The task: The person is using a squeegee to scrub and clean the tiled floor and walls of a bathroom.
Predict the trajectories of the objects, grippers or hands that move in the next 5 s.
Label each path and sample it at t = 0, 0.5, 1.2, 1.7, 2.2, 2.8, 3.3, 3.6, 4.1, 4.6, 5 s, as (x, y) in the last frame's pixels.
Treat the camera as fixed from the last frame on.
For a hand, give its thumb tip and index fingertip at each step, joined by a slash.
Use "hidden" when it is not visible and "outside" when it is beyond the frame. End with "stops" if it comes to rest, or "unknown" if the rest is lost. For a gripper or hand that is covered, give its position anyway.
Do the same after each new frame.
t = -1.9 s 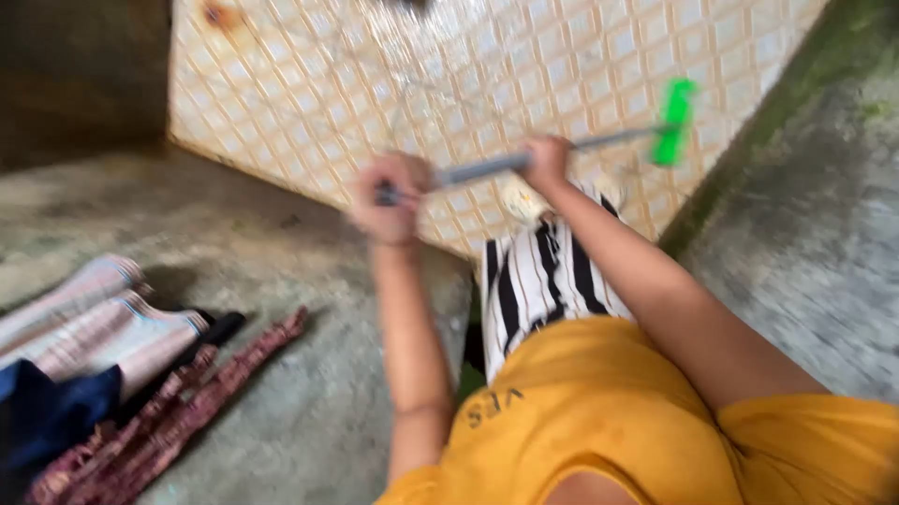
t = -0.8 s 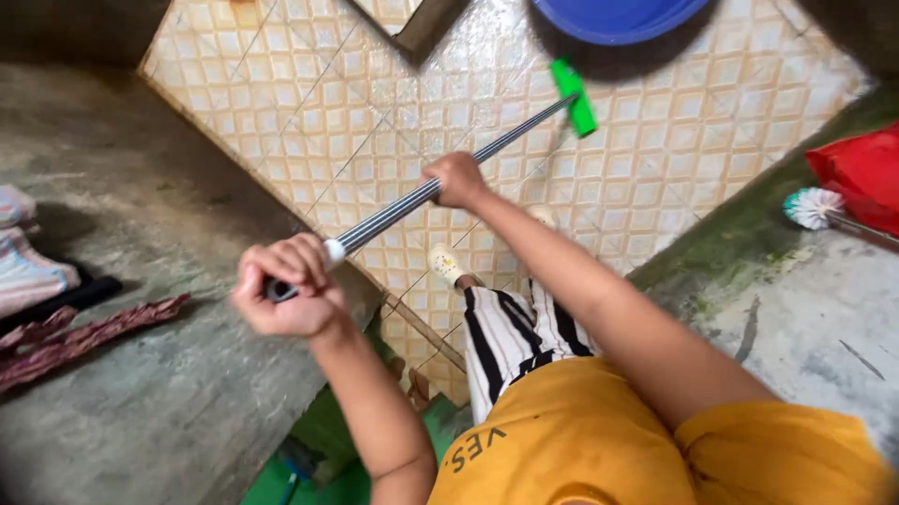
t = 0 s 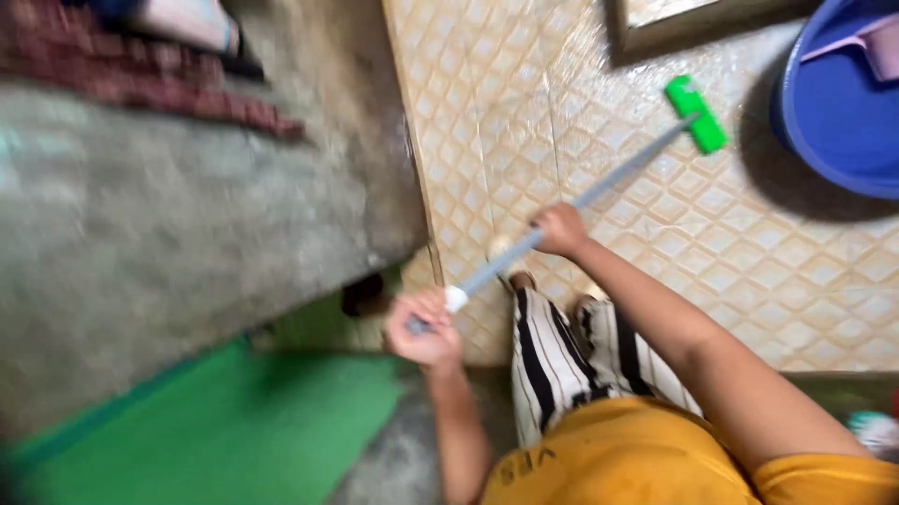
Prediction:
long-handled floor brush with green head: (587, 196) (578, 156) (351, 162) (348, 126) (338, 250) (330, 254) (298, 194) (306, 123) outside outside outside
left hand: (395, 310)/(424, 325) (418, 252)/(449, 261) (132, 247)/(166, 257) (296, 262)/(319, 270) (291, 409)/(303, 428) (262, 446)/(292, 436) (218, 333)/(263, 343) (263, 240)/(286, 258) (156, 44)/(210, 75) outside outside
right hand: (525, 229)/(534, 229) (543, 193)/(549, 189) (352, 204)/(359, 198) (379, 180)/(383, 177) (356, 300)/(368, 300) (358, 298)/(367, 297) (360, 236)/(367, 233) (360, 174)/(368, 169) (335, 73)/(341, 64) outside outside

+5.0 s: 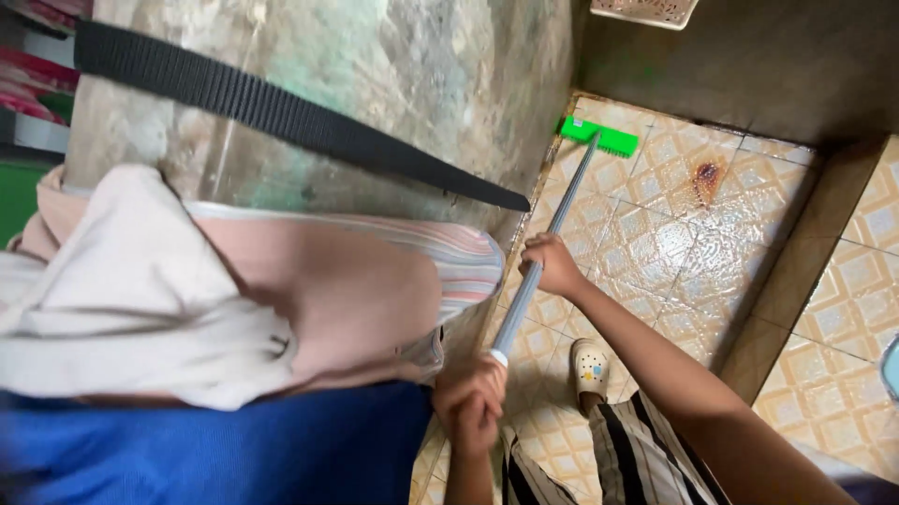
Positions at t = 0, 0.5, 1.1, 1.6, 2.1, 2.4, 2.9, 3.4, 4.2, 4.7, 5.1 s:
long-handled floor brush with green head: (556, 223) (563, 186) (554, 189) (556, 178) (561, 205) (552, 205) (545, 221) (546, 210) (518, 287) (491, 327) (510, 374)
left hand: (478, 377)/(499, 412) (489, 337)/(503, 363) (481, 320)/(497, 361) (479, 302)/(502, 341) (508, 353)/(530, 394) (487, 338)/(507, 382) (500, 385)/(514, 415) (497, 360)/(519, 394) (494, 401)/(519, 425) outside outside
right hand: (516, 263)/(529, 267) (527, 234)/(539, 243) (524, 233)/(540, 247) (527, 229)/(545, 233) (535, 249)/(550, 254) (535, 247)/(546, 258) (535, 274)/(542, 280) (532, 250)/(549, 256) (500, 331)/(520, 340) (490, 360)/(497, 350) (506, 378)/(519, 379)

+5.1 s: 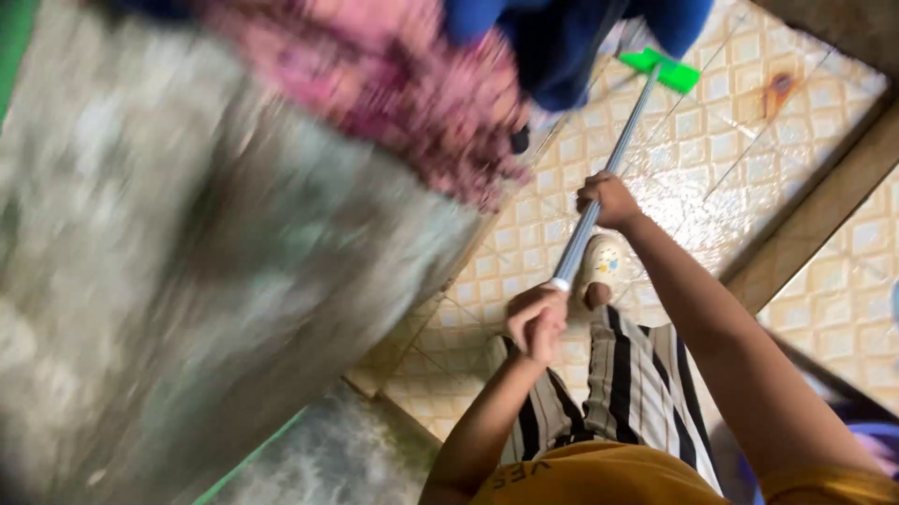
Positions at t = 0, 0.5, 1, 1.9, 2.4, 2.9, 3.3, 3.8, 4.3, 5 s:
long-handled floor brush with green head: (615, 161) (470, 342) (408, 413) outside outside outside outside outside (676, 490) outside
left hand: (553, 307)/(564, 328) outside outside outside outside outside outside outside outside outside
right hand: (568, 205)/(583, 207) (456, 343)/(461, 349) (380, 421)/(394, 425) outside outside (592, 475)/(602, 474) (603, 450)/(612, 457) (619, 465)/(637, 467) (661, 434)/(660, 447) (651, 441)/(662, 442)

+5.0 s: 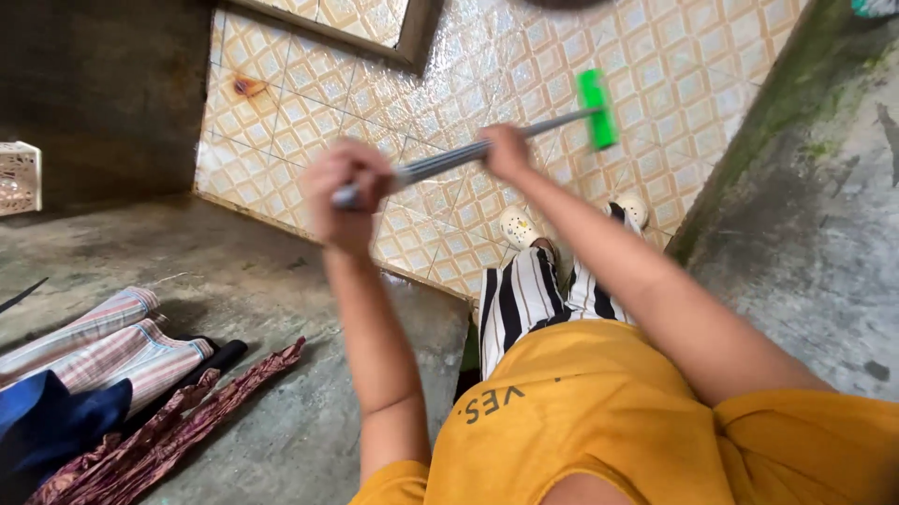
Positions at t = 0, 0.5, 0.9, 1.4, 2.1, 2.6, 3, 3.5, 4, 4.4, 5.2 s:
long-handled floor brush with green head: (537, 129) (551, 83) (694, 18) (648, 7) outside (477, 126) (506, 109) (426, 189) (543, 114) (454, 179) (468, 198)
left hand: (381, 175)/(390, 180) (307, 114)/(353, 112) (538, 109)/(568, 106) (500, 131)/(529, 113) (562, 106)/(594, 99) (297, 280)/(334, 260) (371, 240)/(395, 232) (252, 356)/(282, 332) (443, 255)/(468, 247) (328, 333)/(359, 320) (363, 328)/(395, 312)
right hand: (480, 154)/(477, 145) (474, 133)/(475, 129) (616, 91)/(610, 89) (581, 107)/(576, 102) (630, 75)/(625, 71) (444, 194)/(444, 193) (486, 161)/(486, 158) (415, 232)/(417, 230) (530, 163)/(528, 160) (438, 225)/(440, 223) (464, 219)/(462, 211)

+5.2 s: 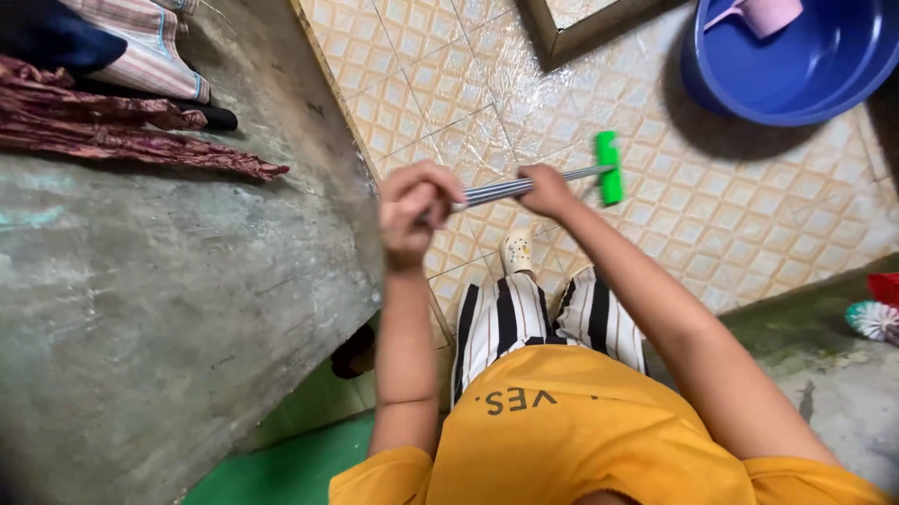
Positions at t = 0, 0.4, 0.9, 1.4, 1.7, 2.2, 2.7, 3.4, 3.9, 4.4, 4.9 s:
long-handled floor brush with green head: (567, 175) (581, 193) (553, 205) (587, 202) (610, 203) (534, 185) (572, 173) (591, 153) (501, 226) (558, 177) (571, 184)
left hand: (437, 186)/(466, 200) (451, 215)/(479, 222) (388, 242)/(430, 245) (434, 220)/(460, 226) (474, 229)/(501, 237) (387, 238)/(416, 232) (482, 272)/(513, 263) (514, 217)/(536, 222) (373, 309)/(404, 295) (440, 259)/(452, 258) (431, 212)/(450, 208)
right hand: (518, 193)/(522, 186) (534, 205)/(540, 199) (500, 215)/(500, 211) (532, 212)/(534, 205) (551, 212)/(554, 204) (486, 197)/(487, 188) (531, 197)/(528, 184) (534, 177)/(548, 176) (445, 240)/(450, 226) (510, 203)/(507, 192) (513, 197)/(515, 192)

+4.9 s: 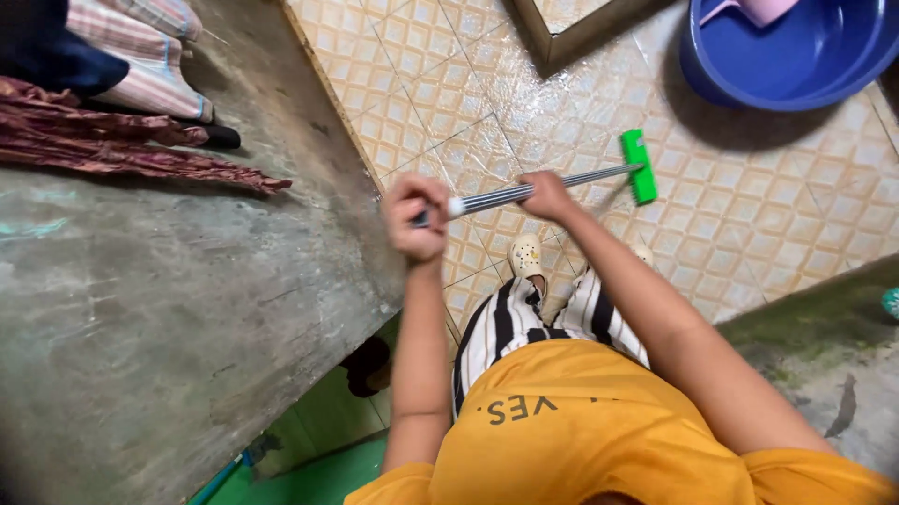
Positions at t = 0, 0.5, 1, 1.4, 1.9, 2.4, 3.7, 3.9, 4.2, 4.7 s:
long-handled floor brush with green head: (570, 181) (536, 193) (641, 191) (605, 194) (819, 229) (753, 211) (663, 196) (559, 183) (513, 187) (588, 186)
left hand: (423, 210)/(442, 205) (355, 213)/(377, 210) (504, 219)/(519, 219) (433, 208)/(451, 203) (698, 275)/(711, 280) (620, 256)/(635, 247) (531, 190)/(539, 197) (412, 150)/(409, 167) (302, 165)/(312, 166) (427, 188)/(432, 198)
right hand: (515, 202)/(517, 196) (475, 212)/(482, 208) (574, 211)/(582, 209) (524, 212)/(526, 209) (708, 246)/(716, 249) (625, 238)/(629, 236) (600, 224)/(600, 218) (497, 217)/(492, 204) (446, 217)/(447, 215) (524, 218)/(525, 214)

